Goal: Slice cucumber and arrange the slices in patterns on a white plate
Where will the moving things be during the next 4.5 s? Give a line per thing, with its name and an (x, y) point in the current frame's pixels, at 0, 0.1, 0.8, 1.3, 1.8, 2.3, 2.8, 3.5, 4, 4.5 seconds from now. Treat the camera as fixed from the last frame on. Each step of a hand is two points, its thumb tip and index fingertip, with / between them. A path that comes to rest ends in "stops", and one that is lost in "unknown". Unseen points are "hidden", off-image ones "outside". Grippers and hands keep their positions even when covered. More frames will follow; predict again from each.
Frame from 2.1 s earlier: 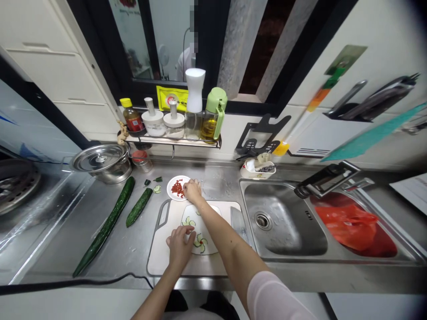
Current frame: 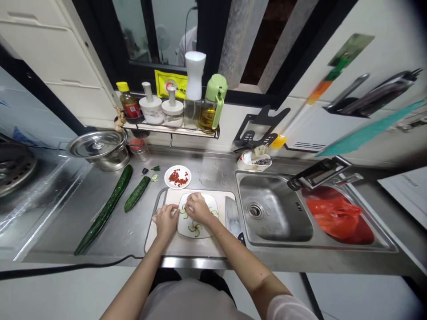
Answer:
left hand: (177, 209)/(177, 208) (178, 209)/(179, 208) (182, 209)/(183, 208) (183, 209)/(183, 208) (181, 207)/(181, 206) (183, 209)/(183, 206) (181, 207)/(181, 205) (177, 216)/(175, 211) (177, 222)/(176, 216) unknown
right hand: (187, 207)/(186, 208) (186, 207)/(186, 209) (186, 208)/(185, 210) (188, 210)/(187, 211) (189, 208)/(188, 209) (188, 208)/(188, 209) (193, 204)/(193, 205) (218, 226)/(215, 223) (217, 226)/(216, 219) (217, 224)/(218, 220)

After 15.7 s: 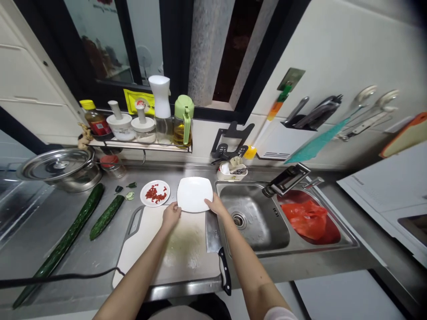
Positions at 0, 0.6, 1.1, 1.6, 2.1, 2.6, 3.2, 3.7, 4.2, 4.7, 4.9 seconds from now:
short cut cucumber: (107, 217) (107, 217) (107, 217) (107, 217) (107, 217) (108, 214) (110, 210) (143, 217) (152, 234) (155, 244) (155, 244)
left hand: (180, 207)/(181, 204) (175, 203)/(178, 201) (175, 203)/(176, 199) (175, 202)/(174, 196) (165, 202)/(163, 197) (120, 205)/(113, 196) (117, 210)/(112, 202) (147, 223)/(148, 207) (156, 240)/(161, 225) (157, 249)/(162, 237) (155, 249)/(164, 232)
right hand: (206, 200)/(209, 193) (201, 196)/(205, 192) (200, 196)/(206, 191) (199, 196)/(206, 191) (204, 196)/(209, 191) (214, 224)/(218, 215) (215, 244)/(218, 236) (216, 247)/(221, 239) (217, 248)/(221, 242) (218, 251)/(219, 248) (215, 251)/(215, 245)

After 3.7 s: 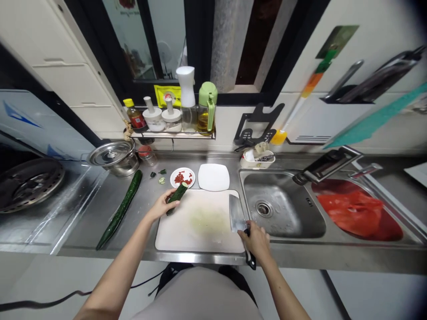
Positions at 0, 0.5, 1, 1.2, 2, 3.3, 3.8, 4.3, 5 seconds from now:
short cut cucumber: (175, 197) (184, 212) (186, 221) (186, 221) (185, 224) stops
black-handled kitchen knife: (239, 222) (238, 221) (237, 222) (233, 220) (205, 216) (200, 218) (200, 219) (197, 214) (194, 211)
left hand: (179, 201)/(179, 189) (188, 216)/(190, 205) (188, 224)/(191, 216) (187, 224)/(193, 211) (192, 224)/(198, 216) (192, 228)/(199, 218) stops
right hand: (241, 229)/(246, 223) (242, 231)/(247, 226) (243, 233)/(244, 230) (240, 232)/(240, 228) (213, 227)/(212, 227) (209, 234)/(209, 231) (210, 236)/(208, 233) (207, 230)/(204, 227) (204, 227)/(202, 225)

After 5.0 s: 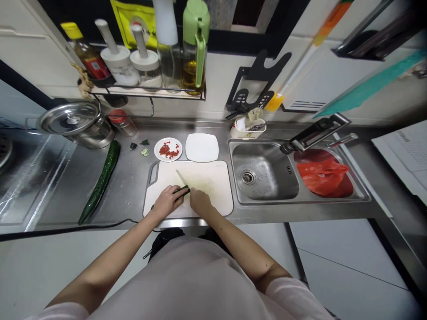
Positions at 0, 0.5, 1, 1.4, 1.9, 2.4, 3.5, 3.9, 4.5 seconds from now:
short cut cucumber: (173, 196) (174, 197) (173, 197) (172, 197) (171, 198) (171, 198) (172, 199) (170, 199) (163, 203)
black-handled kitchen knife: (183, 181) (186, 184) (184, 182) (191, 193) (187, 186) (183, 181) (194, 189) (197, 191) (201, 196)
left hand: (183, 197)/(189, 189) (182, 197)/(188, 189) (182, 197)/(188, 189) (182, 197)/(188, 189) (182, 197)/(188, 188) (182, 197)/(188, 190) (182, 197)/(186, 187) (177, 195)/(176, 190) (193, 190)/(192, 186)
right hand: (194, 196)/(192, 194) (195, 197)/(193, 196) (192, 195)/(192, 193) (200, 206)/(200, 205) (195, 199)/(194, 198) (191, 193)/(190, 192) (203, 199)/(204, 199) (208, 201)/(208, 193) (206, 198)/(204, 192)

